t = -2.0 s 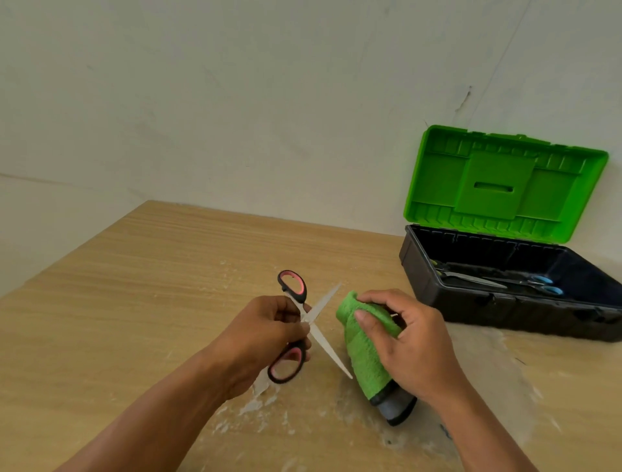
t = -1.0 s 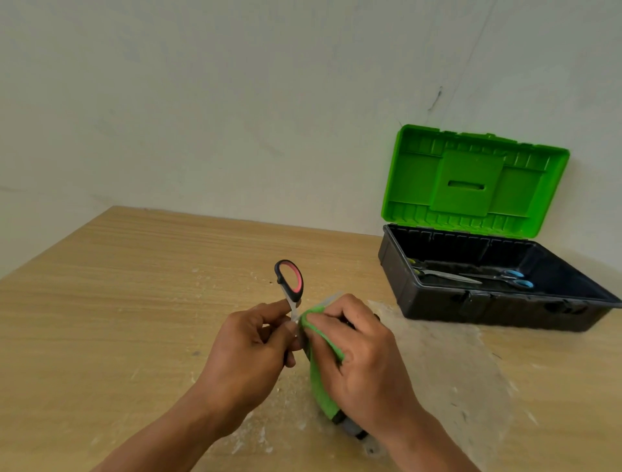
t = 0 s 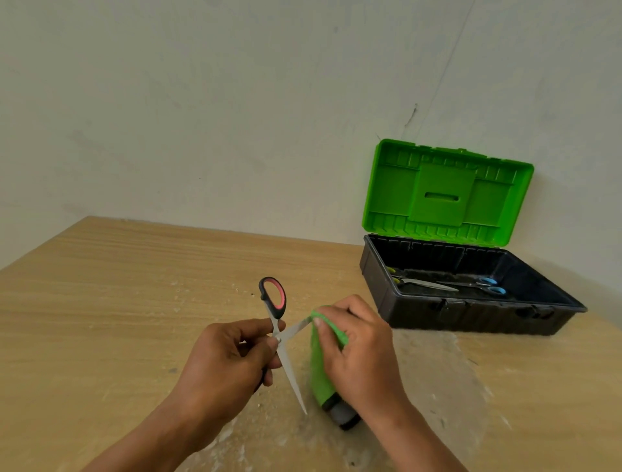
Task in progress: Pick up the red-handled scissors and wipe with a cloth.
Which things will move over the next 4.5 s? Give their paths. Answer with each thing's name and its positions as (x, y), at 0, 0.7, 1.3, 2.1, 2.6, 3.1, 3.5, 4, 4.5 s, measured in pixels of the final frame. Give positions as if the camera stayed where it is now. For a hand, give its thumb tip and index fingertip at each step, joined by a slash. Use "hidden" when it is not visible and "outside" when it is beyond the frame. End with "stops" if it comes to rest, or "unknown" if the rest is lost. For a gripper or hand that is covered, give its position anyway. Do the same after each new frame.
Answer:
red-handled scissors: (280, 338) (277, 338) (280, 339) (269, 337) (268, 336) (265, 324) (267, 327) (271, 326) (257, 323)
green and gray cloth: (326, 373) (320, 379) (326, 372) (299, 405) (297, 413) (298, 413) (302, 437) (296, 400) (287, 432)
left hand: (269, 339)/(285, 324) (273, 343)/(288, 337) (271, 339)/(277, 326) (261, 333)/(265, 326) (259, 333)/(263, 327) (256, 327)/(262, 322) (261, 334)/(271, 331) (265, 332)/(273, 327) (249, 325)/(255, 323)
right hand: (319, 316)/(315, 307) (310, 324)/(303, 312) (324, 313)/(320, 302) (282, 358)/(265, 345) (273, 369)/(255, 361) (273, 370)/(257, 362) (272, 384)/(252, 373) (282, 342)/(272, 324) (262, 382)/(249, 373)

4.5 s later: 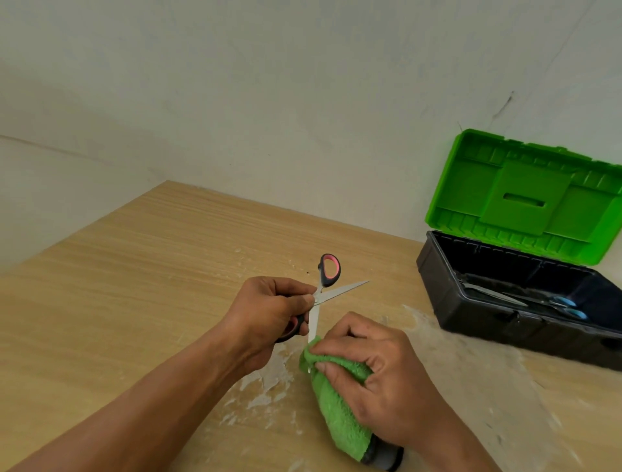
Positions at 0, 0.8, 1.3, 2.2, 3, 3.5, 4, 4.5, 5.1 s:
red-handled scissors: (316, 301) (343, 311) (346, 313) (352, 319) (339, 310) (330, 284) (332, 266) (440, 245) (532, 242)
green and gray cloth: (342, 409) (352, 376) (354, 372) (361, 364) (338, 372) (385, 368) (369, 362) (374, 361) (374, 361)
left hand: (309, 301)/(313, 300) (333, 315)/(342, 313) (333, 315)/(340, 312) (336, 322)/(357, 316) (322, 311)/(337, 307) (311, 285)/(320, 276) (317, 269)/(322, 271) (389, 253)/(386, 246) (471, 267)/(463, 265)
right hand: (321, 357)/(309, 345) (351, 317)/(346, 305) (358, 315)/(354, 302) (369, 308)/(362, 301) (345, 320)/(332, 306) (387, 320)/(377, 305) (380, 315)/(377, 304) (408, 296)/(402, 302) (476, 286)/(469, 287)

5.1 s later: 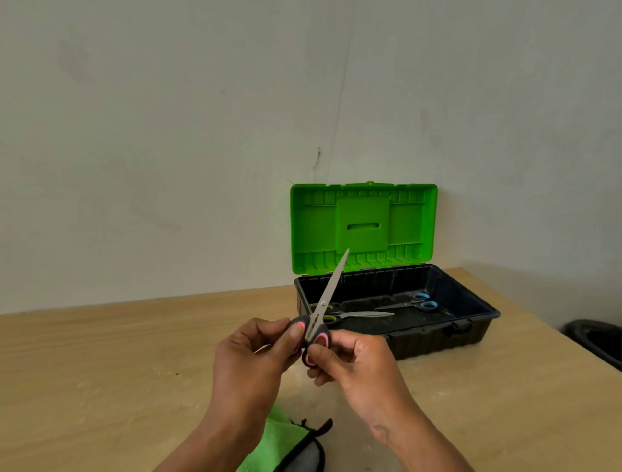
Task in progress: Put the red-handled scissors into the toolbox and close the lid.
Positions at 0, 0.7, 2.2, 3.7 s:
red-handled scissors: (320, 309) (381, 264) (394, 317) hidden
green toolbox lid: (363, 227) (363, 227) (361, 226) (399, 290)
left hand: (300, 333)/(294, 332) (351, 303)/(339, 281) (352, 339)/(316, 277) (344, 330)/(332, 307)
right hand: (312, 347)/(306, 349) (376, 262)/(372, 258) (358, 202)/(365, 172) (427, 326)/(423, 298)

